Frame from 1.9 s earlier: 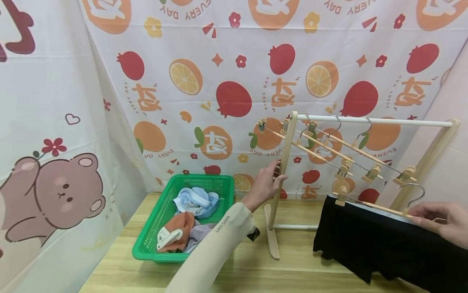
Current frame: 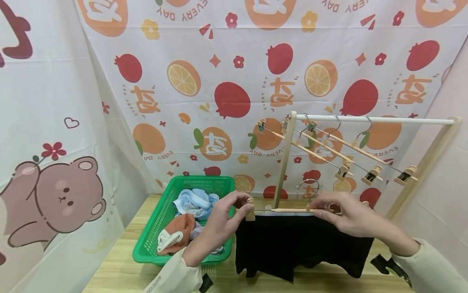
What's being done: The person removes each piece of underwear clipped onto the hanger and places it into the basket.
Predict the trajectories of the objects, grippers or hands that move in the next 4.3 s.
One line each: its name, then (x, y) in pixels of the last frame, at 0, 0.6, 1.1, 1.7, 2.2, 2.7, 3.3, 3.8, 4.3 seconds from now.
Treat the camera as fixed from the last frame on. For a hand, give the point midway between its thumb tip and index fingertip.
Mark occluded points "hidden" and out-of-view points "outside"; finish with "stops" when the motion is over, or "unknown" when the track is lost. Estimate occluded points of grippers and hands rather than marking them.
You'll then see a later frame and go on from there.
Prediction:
black underwear: (303, 243) (295, 245) (292, 243) (292, 244) (304, 254) (316, 259) (314, 258) stops
wooden clip hanger: (307, 211) (299, 211) (297, 211) (296, 211) (295, 212) (293, 210) (290, 207) (285, 208) (282, 209)
left hand: (241, 205) (234, 206) (232, 206) (231, 205) (230, 205) (229, 202) (250, 205) (263, 210) (264, 212)
right hand: (301, 215) (293, 215) (290, 214) (289, 215) (287, 214) (286, 213) (283, 211) (278, 212) (276, 213)

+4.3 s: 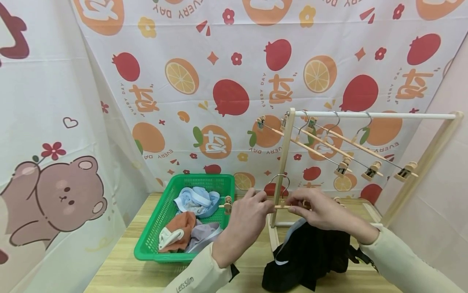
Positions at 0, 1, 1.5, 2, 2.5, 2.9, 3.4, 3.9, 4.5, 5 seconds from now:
black underwear: (310, 256) (313, 252) (310, 253) (309, 254) (309, 254) (311, 257) (307, 267) stops
left hand: (264, 209) (261, 207) (256, 208) stops
right hand: (275, 211) (296, 194) (315, 200) (316, 205) (316, 206) (316, 206) (315, 206) (316, 201) (297, 197) (278, 203)

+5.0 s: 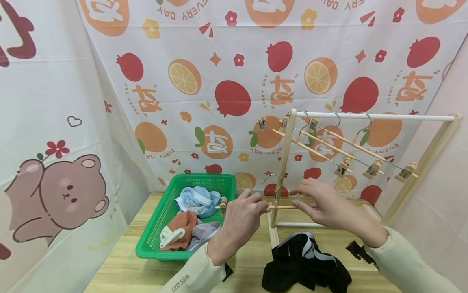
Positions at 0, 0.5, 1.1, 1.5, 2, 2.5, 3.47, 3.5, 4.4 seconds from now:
black underwear: (306, 265) (306, 265) (306, 265) (306, 265) (306, 265) (306, 265) (314, 267) stops
wooden clip hanger: (276, 207) (277, 207) (279, 207) (285, 207) (304, 205) (326, 206) (372, 207) (373, 207) (396, 208)
left hand: (257, 209) (258, 209) (260, 210) (265, 211) (280, 234) (288, 252) (304, 256) (305, 256) (302, 268)
right hand: (279, 202) (271, 209) (273, 211) (279, 212) (296, 210) (319, 211) (368, 212) (369, 212) (391, 211)

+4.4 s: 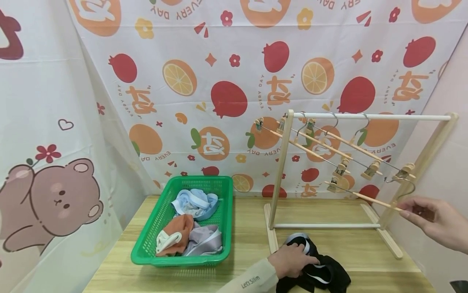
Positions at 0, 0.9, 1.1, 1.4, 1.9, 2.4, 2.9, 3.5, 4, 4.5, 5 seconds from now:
black underwear: (316, 270) (315, 274) (315, 272) (311, 270) (302, 262) (286, 250) (264, 226) (230, 201) (209, 196) (203, 204) (209, 210)
wooden clip hanger: (395, 208) (396, 208) (396, 208) (396, 208) (390, 209) (380, 208) (368, 209) (353, 209) (340, 210) stops
left hand: (301, 270) (296, 265) (297, 265) (297, 261) (291, 250) (275, 235) (250, 208) (213, 183) (186, 178) (183, 187) (192, 199)
right hand: (389, 211) (390, 212) (390, 212) (390, 212) (385, 213) (377, 213) (363, 214) (348, 215) (335, 216) stops

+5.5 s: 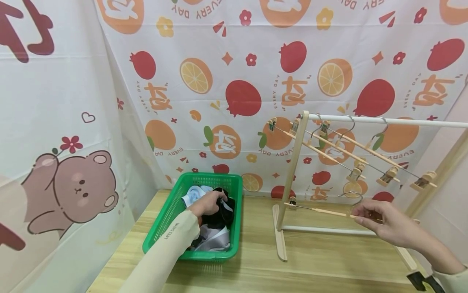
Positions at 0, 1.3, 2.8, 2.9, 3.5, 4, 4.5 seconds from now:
wooden clip hanger: (349, 216) (373, 215) (409, 199) (413, 195) hidden hidden (427, 145)
left hand: (208, 204) (267, 179) (280, 177) stops
right hand: (344, 222) (366, 221) (403, 205) (407, 201) unknown

